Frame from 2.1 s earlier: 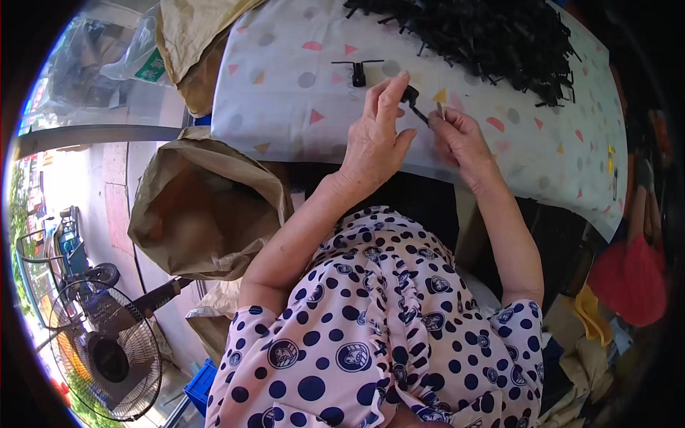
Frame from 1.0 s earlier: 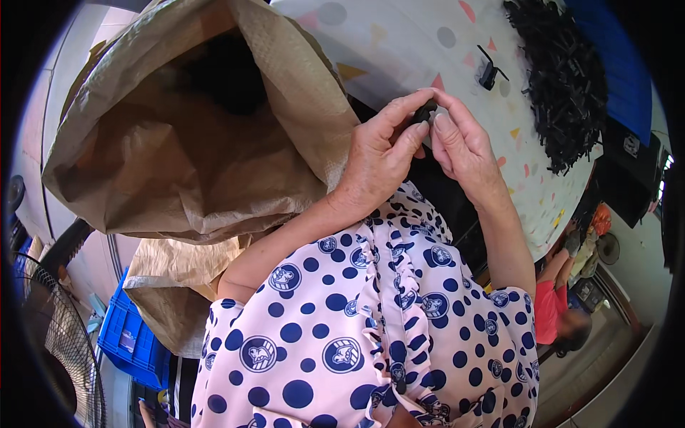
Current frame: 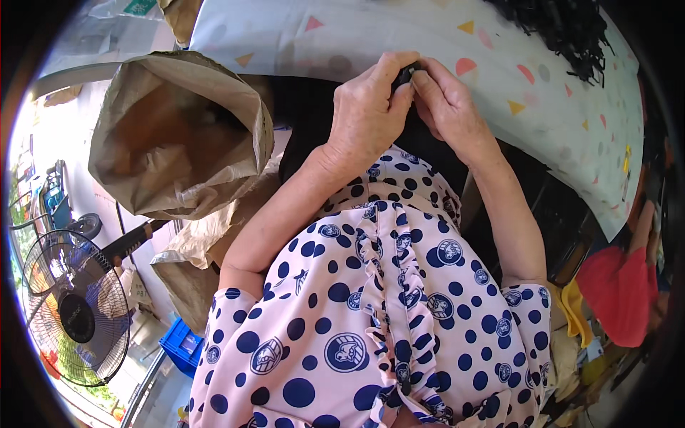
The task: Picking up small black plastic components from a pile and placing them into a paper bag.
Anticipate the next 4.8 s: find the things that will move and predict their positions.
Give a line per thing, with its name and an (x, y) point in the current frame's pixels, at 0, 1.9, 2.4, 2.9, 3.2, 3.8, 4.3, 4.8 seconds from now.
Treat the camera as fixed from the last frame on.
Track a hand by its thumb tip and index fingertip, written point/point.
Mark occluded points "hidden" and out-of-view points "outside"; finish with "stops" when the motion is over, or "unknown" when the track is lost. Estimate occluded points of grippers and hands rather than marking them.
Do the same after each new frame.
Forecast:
black plastic clip component: (405, 75) (376, 72) (334, 38) (316, 71) (341, 99) (359, 68) (358, 64) (358, 60)
black plastic clip component: outside outside outside (381, 14) (382, 74) (374, 46) (366, 37) (377, 16)
left hand: (403, 85)/(408, 57) (387, 87)/(379, 65) (358, 36)/(350, 37) (316, 18)/(340, 26) (369, 48)/(407, 56) (387, 67)/(384, 40) (365, 53)/(366, 28) (367, 20)/outside
right hand: (418, 71)/(403, 67) (392, 74)/(384, 77) (375, 19)/(390, 23) (400, 30)/(394, 7) (424, 74)/(394, 51) (397, 57)/(389, 62) (376, 44)/(373, 46) (414, 33)/(404, 29)

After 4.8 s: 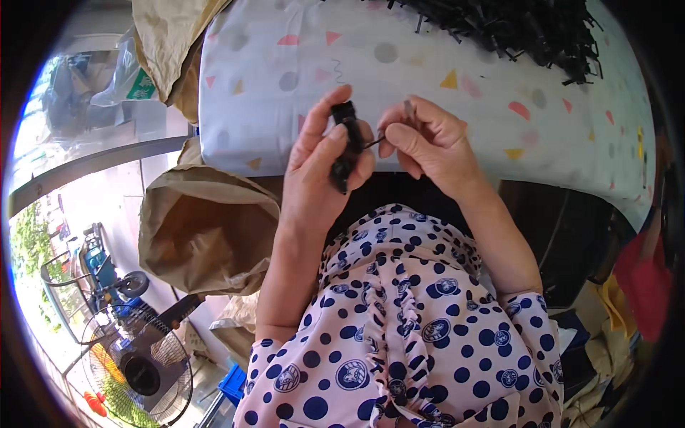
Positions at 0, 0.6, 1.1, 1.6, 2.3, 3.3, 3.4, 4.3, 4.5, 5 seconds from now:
black plastic clip component: (346, 123) (383, 146) (341, 148) (331, 159) (317, 183) hidden hidden hidden hidden hidden
left hand: (337, 131)/(339, 91) (389, 166)/(392, 121) (345, 164)/(338, 128) (333, 176)/(324, 139) (304, 196)/(298, 167) (320, 184)/(323, 173) (359, 176)/(363, 169) (374, 176)/(378, 169) (372, 178)/(375, 171) (383, 177)/(388, 173)
right hand: (386, 128)/(376, 122) (382, 149)/(374, 134) (351, 143)/(331, 139) (342, 160)/(322, 149) (330, 186)/(312, 173) (533, 110)/(537, 113) (534, 110)/(537, 112) (537, 118)/(539, 117) (535, 116)/(537, 115) (541, 114)/(541, 111)

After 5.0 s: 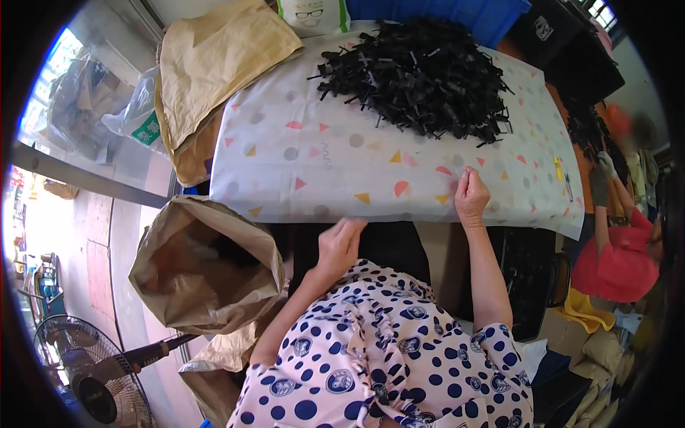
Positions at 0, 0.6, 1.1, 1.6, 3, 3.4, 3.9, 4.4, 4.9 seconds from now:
pile of black plastic components: (417, 80) (417, 80) (416, 84) (413, 93) (409, 97) (409, 99) (408, 99) (406, 90) (410, 93)
left hand: (354, 228)/(359, 224) (322, 98)/(315, 69) (333, 66)/(325, 55) (334, 62)/(322, 54) (320, 57)/(323, 59) (314, 57)/(316, 58) (315, 60)/(316, 59) (331, 58)/(325, 55) (322, 60)/(325, 63)
right hand: (466, 173)/(465, 171) (525, 125)/(523, 125) (507, 62)/(508, 63) (472, 39)/(468, 34) (473, 33)/(471, 30) (519, 59)/(514, 61) (492, 64)/(486, 64) (474, 33)/(463, 30) (429, 41)/(425, 35)

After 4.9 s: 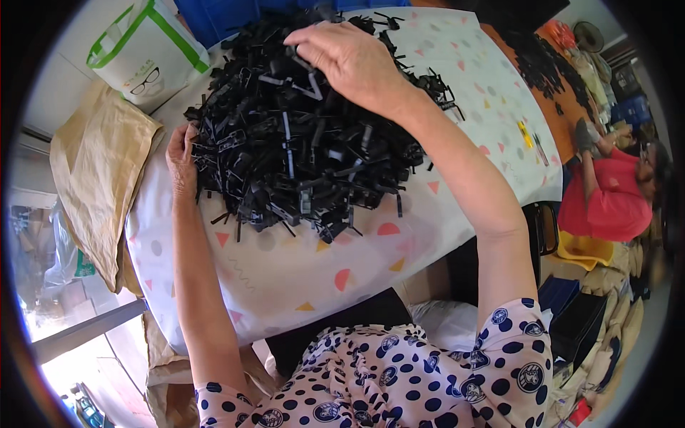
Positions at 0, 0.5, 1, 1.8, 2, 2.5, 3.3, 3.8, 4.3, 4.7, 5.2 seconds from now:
pile of black plastic components: (310, 128) (320, 120) (317, 126) (311, 143) (319, 149) (333, 170) (332, 227) stops
black plastic clip component: hidden hidden hidden hidden (354, 258) (354, 258) (353, 244) (321, 285) (310, 314) stops
left hand: (190, 127)/(197, 124) (188, 143)/(195, 138) (190, 139)/(195, 134) (190, 165)/(217, 148) (216, 149)/(235, 133) (340, 149)/(325, 126) (272, 293)/(262, 278) (325, 308)/(312, 275) (322, 326)/(304, 303) (319, 320)/(307, 303) (314, 323)/(309, 310)
right hand: (306, 49)/(297, 40) (480, 64)/(456, 63) (454, 82)/(436, 82) (432, 98)/(417, 94) (423, 95)/(410, 90) (393, 98)/(391, 89) (381, 249)/(373, 242) (343, 290)/(337, 286) (334, 322)/(317, 301) (320, 326)/(303, 308) (322, 314)/(304, 307)

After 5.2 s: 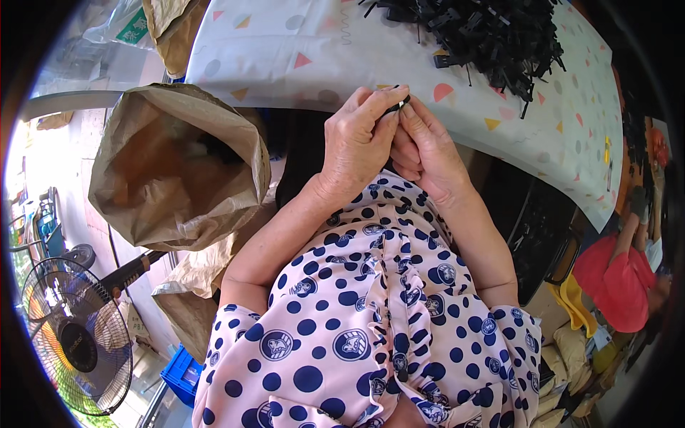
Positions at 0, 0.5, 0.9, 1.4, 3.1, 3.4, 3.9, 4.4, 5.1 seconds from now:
black plastic clip component: (396, 105) (371, 87) (390, 113) (380, 112) hidden hidden hidden hidden hidden
black plastic clip component: hidden hidden hidden hidden (443, 60) (442, 44) (407, 67) (403, 78) (377, 68)
small metal trimming blade: hidden (419, 98) (418, 96) hidden hidden hidden hidden (409, 87) (406, 83)
left hand: (389, 115)/(402, 89) (369, 91)/(367, 64) (384, 115)/(393, 86) (387, 129)/(389, 99) (409, 32)/(420, 33) (410, 18)/(428, 20) (391, 62)/(404, 53) (402, 91)/(406, 67) (382, 82)/(382, 55)
right hand: (409, 104)/(388, 95) (408, 104)/(393, 94) (410, 109)/(396, 100) (400, 111)/(390, 121) (456, 51)/(460, 50) (457, 49)/(456, 45) (422, 101)/(422, 97) (415, 82)/(396, 75) (402, 81)/(390, 78)

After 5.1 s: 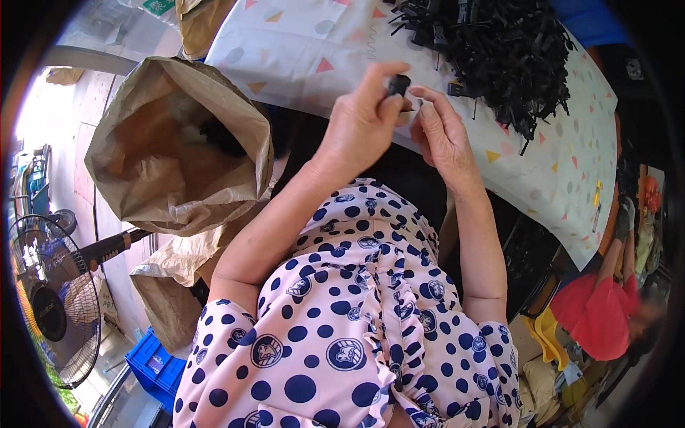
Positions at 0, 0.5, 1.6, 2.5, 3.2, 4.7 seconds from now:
black plastic clip component: (397, 87) (395, 107) (351, 108) hidden hidden hidden
black plastic clip component: outside outside outside outside (367, 98) (380, 115)
left hand: (399, 101)/(405, 75) (386, 105)/(399, 82) (350, 119)/(351, 97) (263, 106)/(259, 85) (375, 117)/(369, 72) (377, 126)/(378, 102)
right hand: (419, 103)/(406, 98) (416, 102)/(405, 94) (361, 111)/(354, 113) outside (383, 107)/(389, 109) (382, 117)/(377, 124)

